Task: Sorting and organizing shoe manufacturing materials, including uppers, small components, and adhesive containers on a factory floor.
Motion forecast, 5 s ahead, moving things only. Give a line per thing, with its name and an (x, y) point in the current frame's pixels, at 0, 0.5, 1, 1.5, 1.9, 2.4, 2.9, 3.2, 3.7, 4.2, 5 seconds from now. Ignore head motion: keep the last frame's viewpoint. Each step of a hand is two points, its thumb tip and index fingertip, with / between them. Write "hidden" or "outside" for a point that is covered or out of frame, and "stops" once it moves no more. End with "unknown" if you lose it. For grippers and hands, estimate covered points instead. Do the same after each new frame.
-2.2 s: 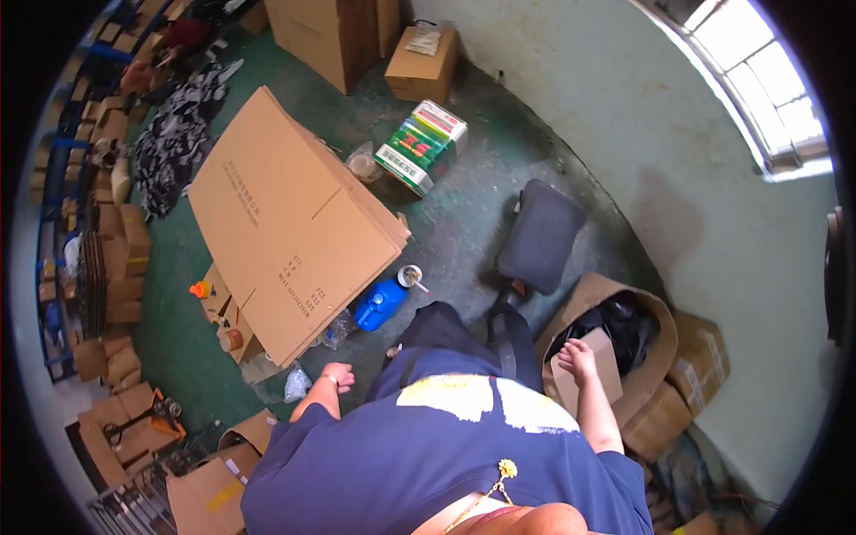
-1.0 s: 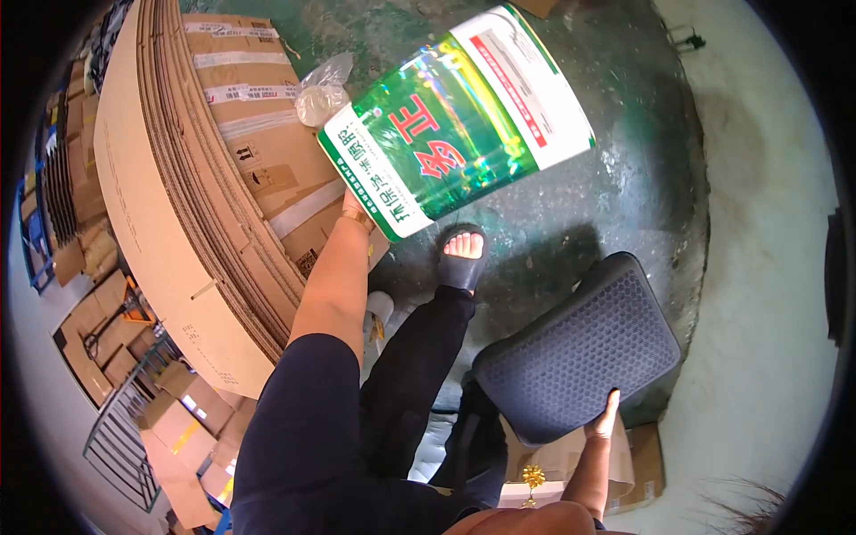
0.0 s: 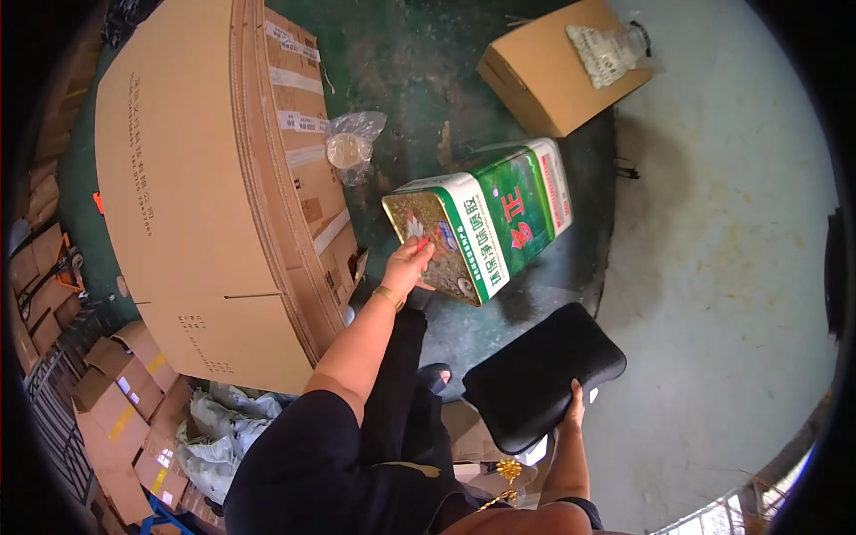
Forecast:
green and white adhesive tin: (481, 221) (385, 257) hidden hidden hidden outside outside stops
low stool with black cushion: (544, 377) (663, 414) hidden hidden hidden outside stops
left hand: (429, 245)/(426, 265) (325, 301)/(331, 325) unknown
right hand: (576, 383)/(565, 387) (694, 451)/(685, 420) unknown

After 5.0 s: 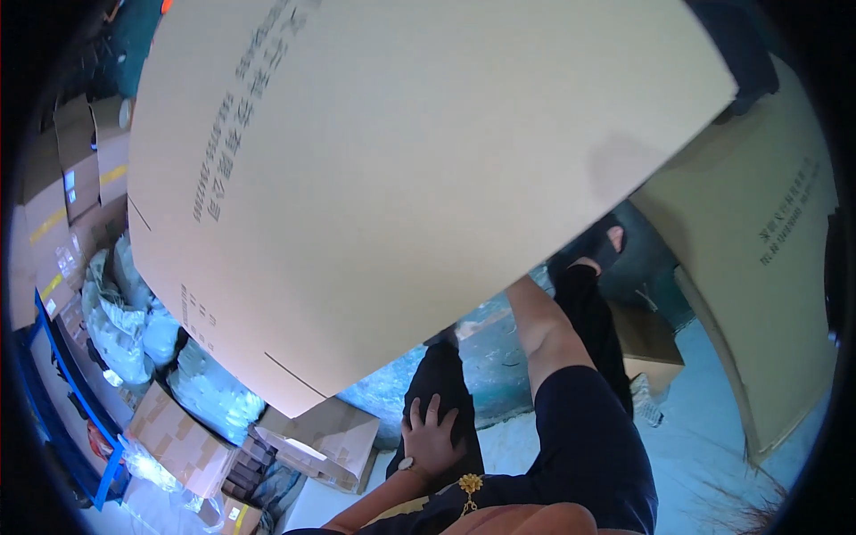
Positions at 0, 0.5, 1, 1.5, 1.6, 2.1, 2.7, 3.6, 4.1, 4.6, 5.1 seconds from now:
small tub of yellow glue: hidden (668, 213) outside hidden hidden hidden hidden hidden hidden hidden hidden
clear plastic bag: hidden (623, 214) outside outside outside outside outside outside (584, 26) stops
left hand: (462, 441)/(455, 411) (539, 299)/(533, 296) unknown
right hand: (487, 261)/(484, 252) (693, 229)/(693, 232) unknown

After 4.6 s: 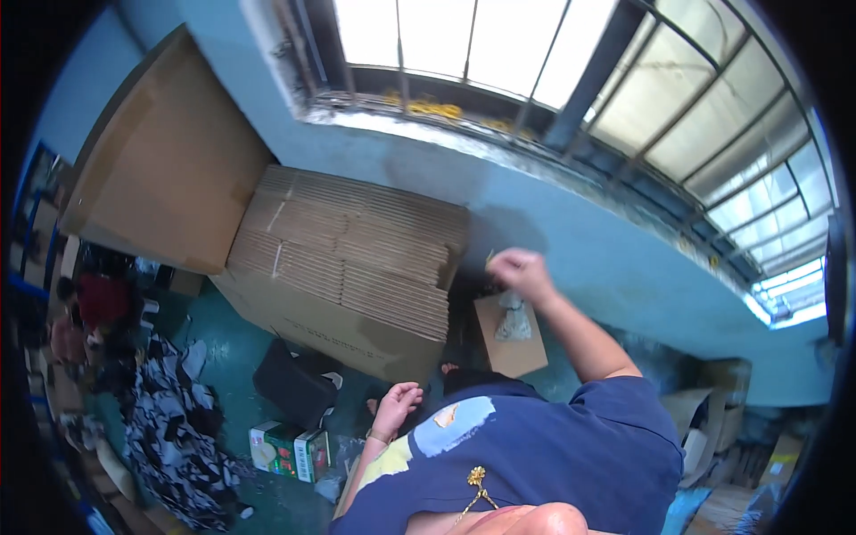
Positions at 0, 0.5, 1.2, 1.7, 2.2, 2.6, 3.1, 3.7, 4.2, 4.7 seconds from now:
small cardboard box: (510, 334) (510, 334) (510, 334) (510, 334) (510, 334) (503, 340) (507, 360) stops
left hand: (411, 391)/(414, 387) (368, 450)/(370, 449) (431, 482)/(430, 477) (481, 505)/(482, 504) (521, 421)/(518, 419) (538, 389)/(531, 388) (527, 392)/(518, 391) (510, 388)/(502, 387) (513, 386)/(507, 386) (515, 385)/(511, 384)
right hand: (496, 267)/(495, 268) (611, 199)/(613, 197) (552, 291)/(554, 296) (580, 340)/(578, 336) (514, 286)/(513, 278) (508, 302)/(506, 298) (509, 318)/(506, 319) (504, 303)/(498, 294) (490, 303)/(482, 295) (481, 306)/(477, 302)

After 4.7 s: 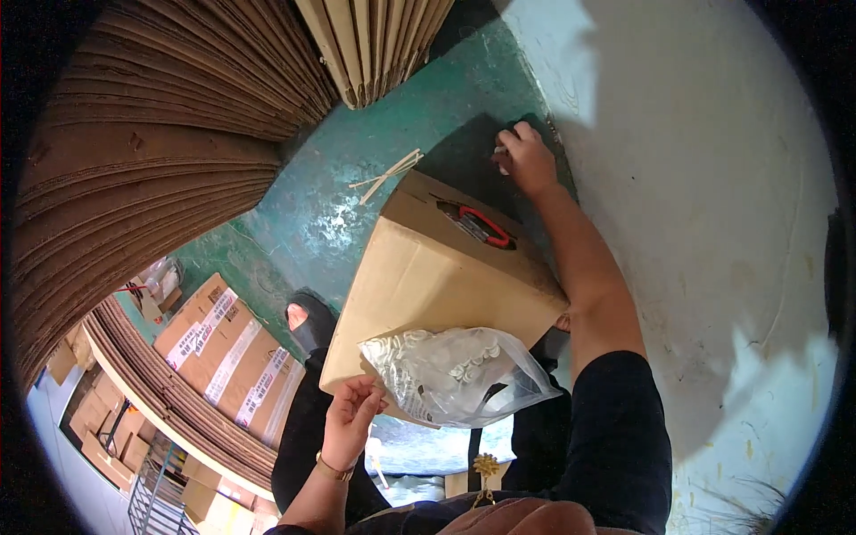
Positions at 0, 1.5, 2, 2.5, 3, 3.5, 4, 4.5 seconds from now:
clear bag of small white parts: (455, 376) (455, 376) (455, 376) (455, 376) (413, 387) (431, 374) hidden hidden
bunch of small white discs: (504, 154) (525, 184) (499, 197) hidden hidden hidden hidden hidden
left hand: (376, 399)/(373, 382) (388, 402)/(390, 395) (388, 402)/(391, 396) (386, 402)/(389, 393) (413, 448)/(411, 428) (354, 469)/(353, 457) (300, 474)/(301, 468) (285, 462)/(289, 454)
right hand: (503, 154)/(505, 140) (530, 175)/(530, 169) (506, 199)/(509, 194) (509, 201)/(510, 194) (475, 389)/(473, 377) (467, 392)/(470, 380) unknown

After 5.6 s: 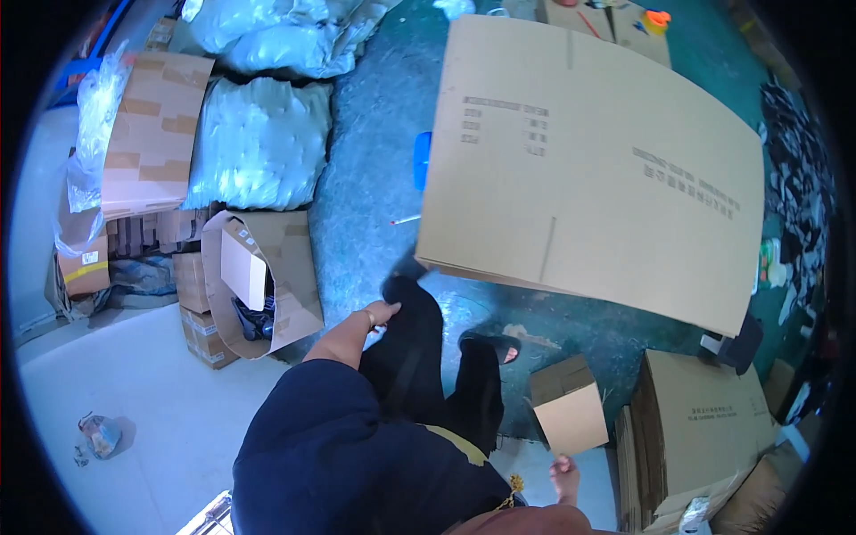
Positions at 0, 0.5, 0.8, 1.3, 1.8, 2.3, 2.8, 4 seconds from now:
clear water bottle with green label: hidden (484, 10) (484, 10) (484, 10) (487, 7) (411, 20) (358, 99) (362, 123)
long white-handled brush: (405, 219) (405, 219) (405, 219) (405, 219) (405, 219) (405, 219) (405, 219) (402, 202)
left hand: (403, 305)/(392, 315) (328, 281)/(325, 290) (322, 239)/(325, 259) (424, 60)/(417, 64) (487, 18)/(487, 21) (400, 15)/(400, 17) (348, 61)/(347, 60) (379, 209)/(375, 213)
right hand: (554, 463)/(558, 457) (432, 292)/(436, 281) (449, 270)/(454, 260) (470, 165)/(490, 172) (457, 165)/(484, 173) (466, 156)/(468, 159) (383, 245)/(385, 252) (415, 234)/(423, 235)

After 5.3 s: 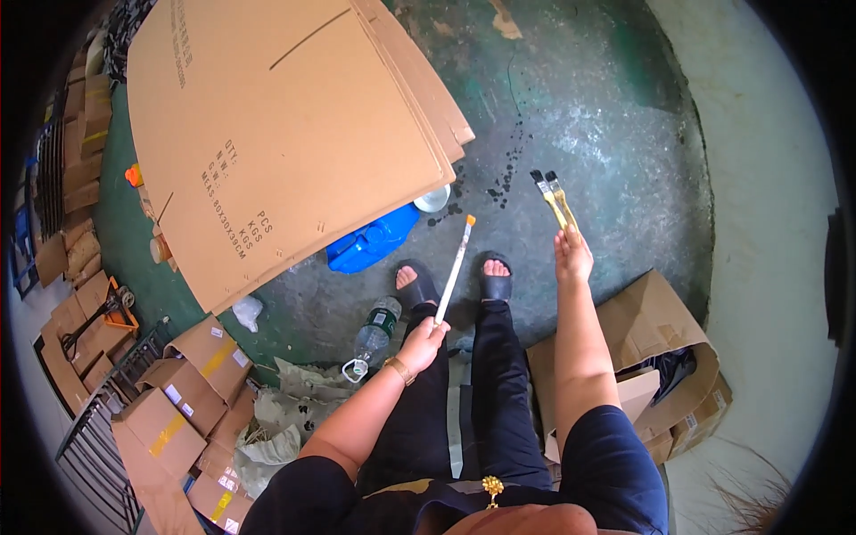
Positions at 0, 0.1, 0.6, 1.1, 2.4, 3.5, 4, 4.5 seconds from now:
long white-handled brush: (455, 272) (456, 274) (492, 272) (495, 60) (524, 48) hidden (523, 159) (544, 154)
pair of yellow-handled brushes: (555, 201) (562, 204) (576, 120) outside stops
left hand: (445, 327)/(446, 330) (447, 326)/(448, 331) (475, 339)/(467, 341) (542, 137)/(543, 155) (600, 91)/(607, 105) (545, 309)/(542, 306) (378, 373)/(387, 387) (396, 372)/(416, 377)
right hand: (570, 227)/(569, 225) (580, 228)/(576, 226) (607, 148)/(604, 146) outside outside (473, 74)/(474, 80) (514, 155)/(521, 160) (534, 134)/(537, 149)

